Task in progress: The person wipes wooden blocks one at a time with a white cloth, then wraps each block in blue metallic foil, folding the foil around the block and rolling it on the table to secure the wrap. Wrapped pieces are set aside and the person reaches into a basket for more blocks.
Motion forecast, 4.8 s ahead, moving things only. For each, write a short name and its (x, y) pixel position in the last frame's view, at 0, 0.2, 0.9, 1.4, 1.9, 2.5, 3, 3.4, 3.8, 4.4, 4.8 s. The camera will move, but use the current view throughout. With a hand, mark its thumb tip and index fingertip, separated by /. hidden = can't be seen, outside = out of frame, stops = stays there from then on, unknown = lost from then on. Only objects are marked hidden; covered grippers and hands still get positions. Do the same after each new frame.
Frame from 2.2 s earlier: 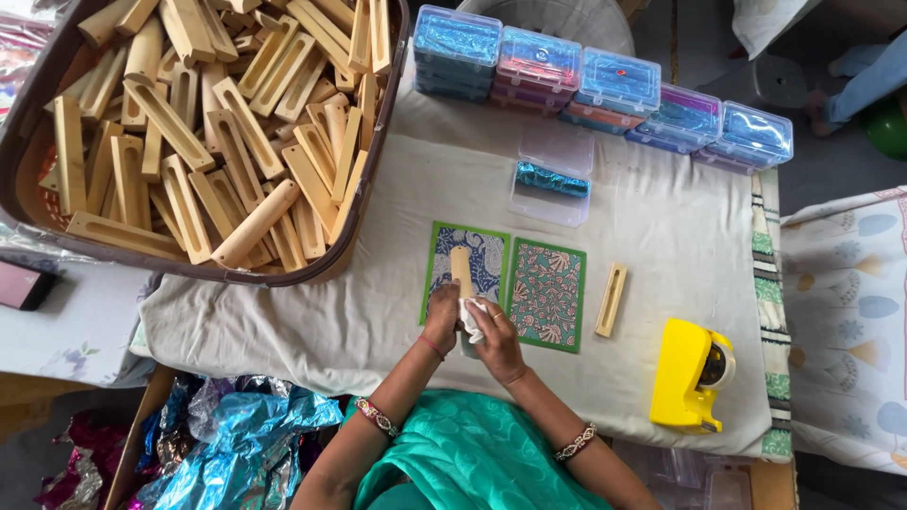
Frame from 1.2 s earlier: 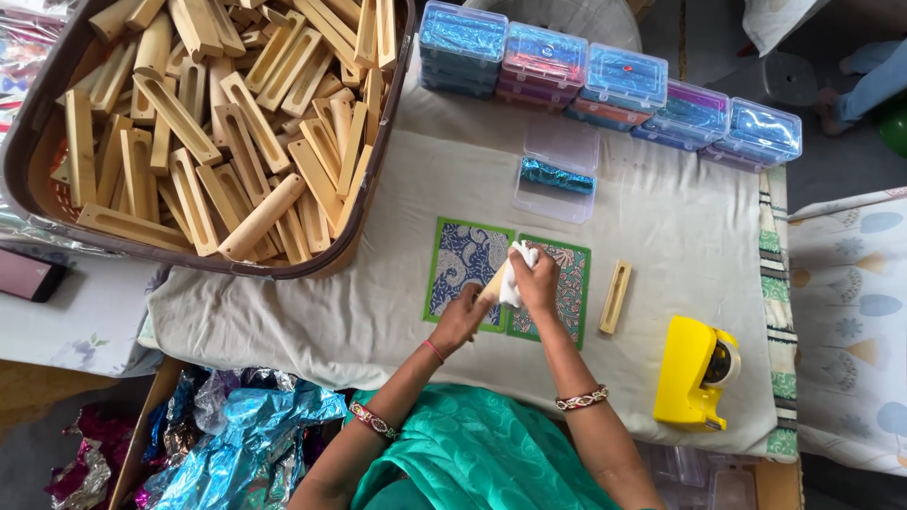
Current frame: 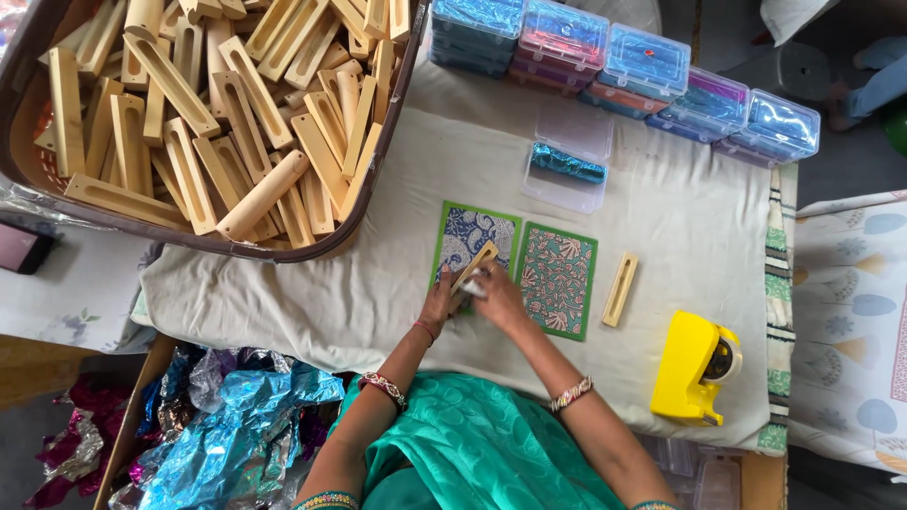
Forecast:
white cloth: (472, 285) (495, 258) (454, 301) (471, 276) (464, 307) (476, 291) (473, 288) (493, 256) (496, 268) (512, 267) (501, 264)
left hand: (446, 266)/(470, 273) (448, 265)/(469, 272) (435, 264)/(464, 270) (438, 263)/(465, 277) (446, 266)/(462, 267) (444, 266)/(462, 265) (450, 267)/(465, 268) (460, 272)/(469, 271) (460, 273)/(470, 269) (479, 286)/(484, 298) (482, 268)/(491, 268)
right hand: (477, 299)/(472, 281) (494, 267)/(488, 255) (453, 318)/(446, 292) (467, 293)/(463, 263) (462, 318)/(457, 302) (471, 287)/(471, 265) (478, 297)/(467, 280) (490, 267)/(489, 237) (493, 253)/(505, 248) (507, 242)/(504, 257) (497, 257)/(495, 258)

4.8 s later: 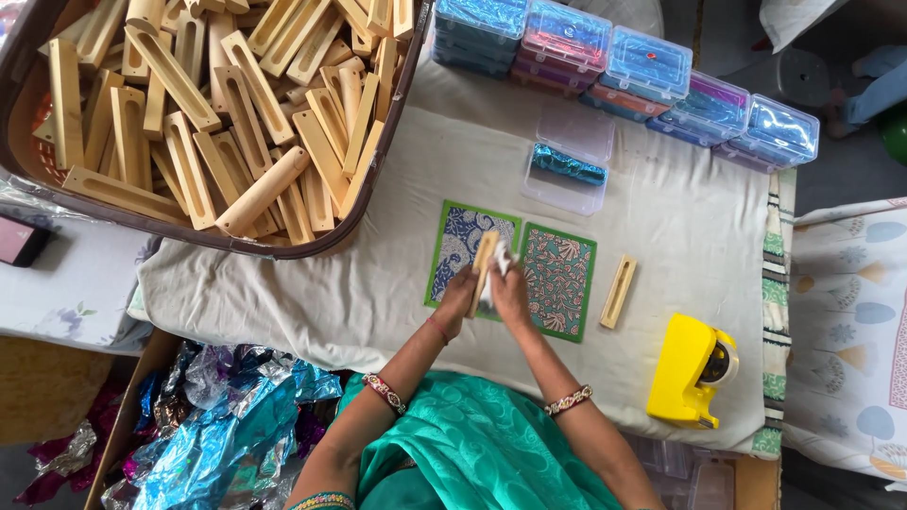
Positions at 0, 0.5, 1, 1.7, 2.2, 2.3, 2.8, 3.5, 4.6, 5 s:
slotted wooden block: (482, 271) (460, 271) (468, 254) (466, 261) (466, 259) (466, 260) (469, 268) (460, 276) (467, 277) (479, 279)
white cloth: (496, 266) (477, 303) (516, 299) (482, 249) (477, 272) (477, 274) (485, 269) (472, 257) (481, 250) (468, 285)
left hand: (477, 270)/(485, 270) (458, 266)/(468, 260) (461, 255)/(463, 246) (454, 275)/(458, 263) (455, 274)/(458, 263) (455, 274)/(458, 262) (448, 265)/(461, 263) (428, 266)/(450, 264) (446, 270)/(466, 283) (451, 272)/(466, 297)
right hand: (492, 259)/(490, 261) (474, 312)/(468, 289) (513, 292)/(522, 277) (476, 254)/(483, 232) (471, 273)/(471, 265) (469, 280)/(469, 275) (478, 280)/(477, 258) (464, 280)/(469, 247) (475, 255)/(480, 241) (463, 294)/(465, 272)

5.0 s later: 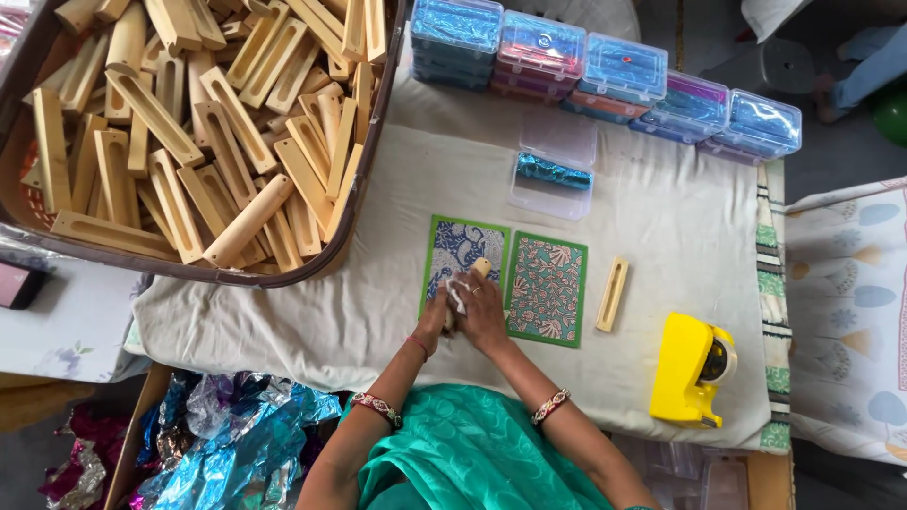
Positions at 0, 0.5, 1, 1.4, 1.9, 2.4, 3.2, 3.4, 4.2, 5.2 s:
slotted wooden block: (469, 288) (491, 282) (465, 258) (469, 272) (494, 266) (495, 279) (487, 278) (487, 278) hidden hidden
slotted wooden block: (612, 295) (612, 295) (612, 295) (612, 295) (612, 295) (612, 295) (606, 295) (588, 285) (487, 268) (493, 270)
white cloth: (456, 295) (520, 273) (484, 310) (486, 315) (500, 295) (573, 335) (650, 354) stops
left hand: (442, 282)/(459, 306) (477, 281)/(486, 300) (453, 261)/(461, 261) (461, 269)/(464, 276) (477, 278)/(485, 274) (474, 290)/(479, 282) (428, 287)/(416, 271) (433, 277)/(425, 262) (442, 276)/(447, 263) (445, 284)/(449, 268)
right hand: (453, 303)/(454, 281) (519, 244)/(508, 256) (468, 309)/(477, 290) (476, 317)/(480, 295) (483, 292)/(493, 275) (565, 304)/(578, 302) (597, 289)/(616, 288) (588, 295)/(599, 283) (485, 278)/(486, 250) (492, 283)/(490, 257)

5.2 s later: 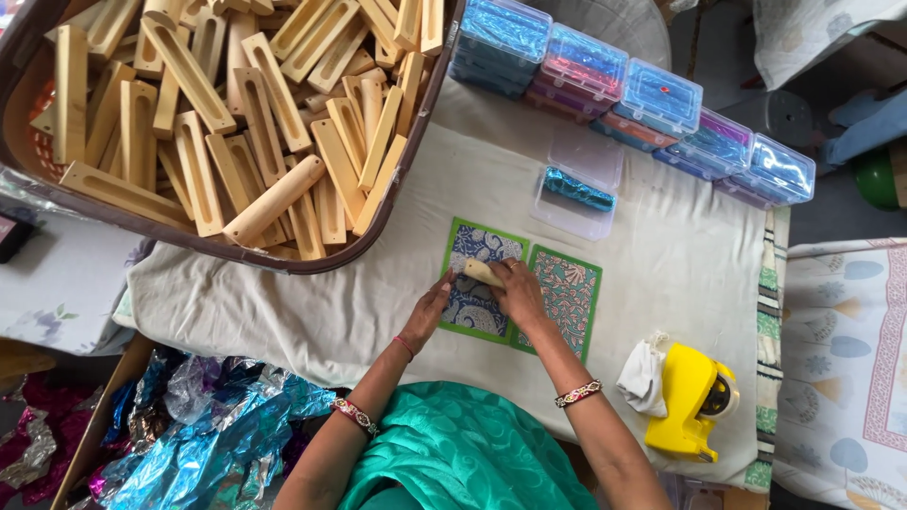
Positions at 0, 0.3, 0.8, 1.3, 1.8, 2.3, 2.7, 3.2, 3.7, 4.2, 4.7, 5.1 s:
slotted wooden block: (496, 278) (530, 268) (528, 262) (527, 263) (497, 260) stops
blue metallic foil sheet: hidden hidden hidden hidden hidden (133, 458) (133, 458) (146, 450) (99, 470) (171, 407) (360, 328) (424, 330)
left hand: (447, 285)/(450, 270) (449, 288)/(451, 271) (449, 293)/(450, 276) (446, 295)/(449, 275) (442, 303)/(439, 283) (321, 378)/(320, 366) (180, 486)/(171, 493) (132, 460)/(124, 477) (193, 429)/(185, 429) (182, 444)/(181, 435) (319, 365)/(300, 352) (424, 340)/(413, 314)
right hand: (491, 290)/(492, 264) (521, 279)/(524, 255) (516, 277)/(525, 251) (515, 275)/(523, 249) (521, 321)/(534, 298) (496, 298)/(500, 287) (507, 288)/(515, 288) (507, 289)/(510, 278) (218, 401)/(218, 371) (285, 331)/(287, 323) (441, 315)/(441, 307) (474, 333)/(472, 319)

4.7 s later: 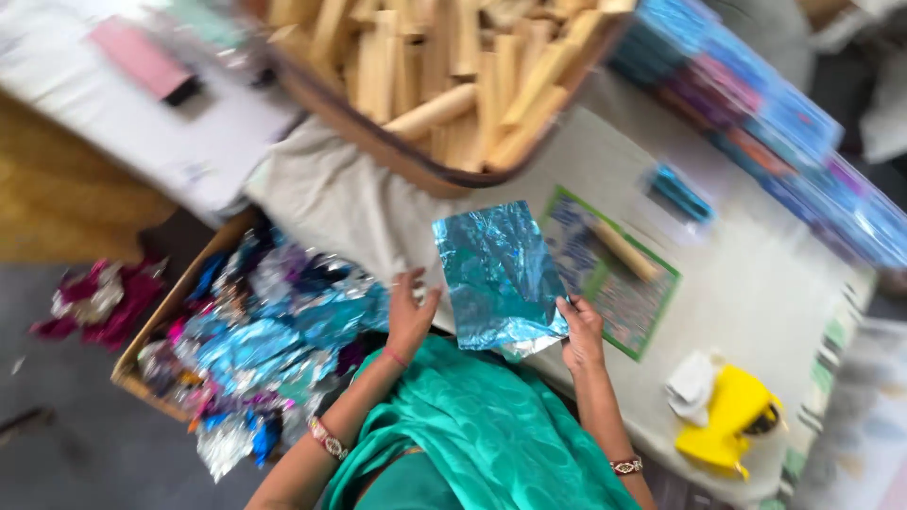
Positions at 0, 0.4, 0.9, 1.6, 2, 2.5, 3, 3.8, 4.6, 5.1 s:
blue metallic foil sheet: (499, 276) (580, 296) (598, 330) (627, 358) (558, 343) (590, 338) (576, 324) (581, 303) (590, 313) (594, 315)
left hand: (447, 293)/(430, 276) (551, 312)/(542, 288) (555, 308)/(567, 305) (556, 350)/(572, 337) (540, 299)/(554, 308) (554, 306)/(565, 310) (543, 314)/(537, 272) (557, 331)/(556, 306) (570, 305)/(569, 302) (557, 292)/(550, 296)
right hand: (559, 302)/(561, 295) (599, 325)/(603, 313) (634, 335)/(620, 323) (659, 355)/(609, 333) (622, 367)/(612, 333) (577, 364)/(590, 356) (573, 333)/(569, 343) (558, 352)/(557, 350) (584, 325)/(584, 332) (610, 330)/(633, 326)

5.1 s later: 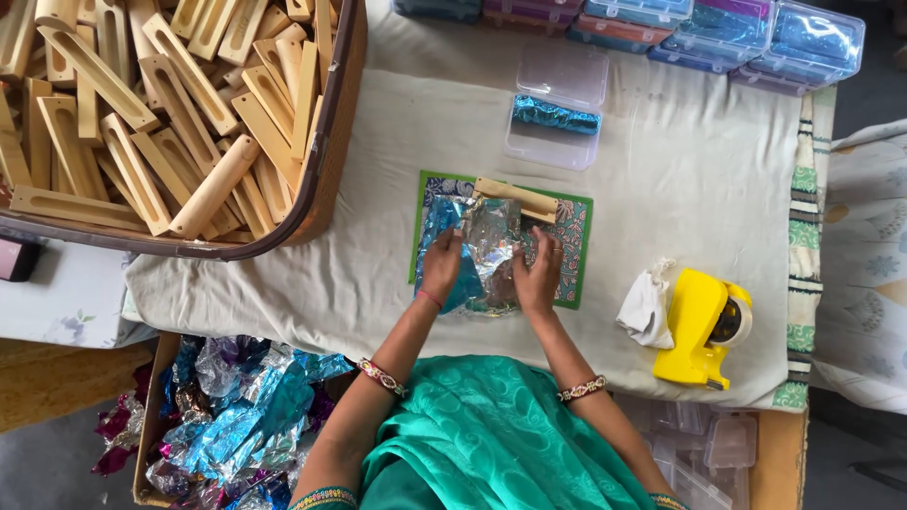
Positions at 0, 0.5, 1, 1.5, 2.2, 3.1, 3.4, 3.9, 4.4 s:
blue metallic foil sheet: (473, 255) (473, 257) (482, 250) (483, 249) (481, 253) (485, 257) (483, 259) (450, 264) (461, 265)
left hand: (459, 234)/(461, 237) (482, 253)/(470, 227) (444, 244)/(415, 224) (455, 266)/(450, 269) (442, 266)/(436, 272) (480, 268)/(471, 231) (474, 270)/(467, 233) (438, 256)/(426, 223) (482, 278)/(477, 240)
right hand: (517, 245)/(536, 228) (499, 237)/(498, 243) (511, 225)/(515, 227) (510, 225)/(515, 226) (509, 230)/(515, 233) (517, 230)/(526, 229) (507, 244)/(542, 222) (479, 240)/(488, 243) (501, 228)/(507, 235)

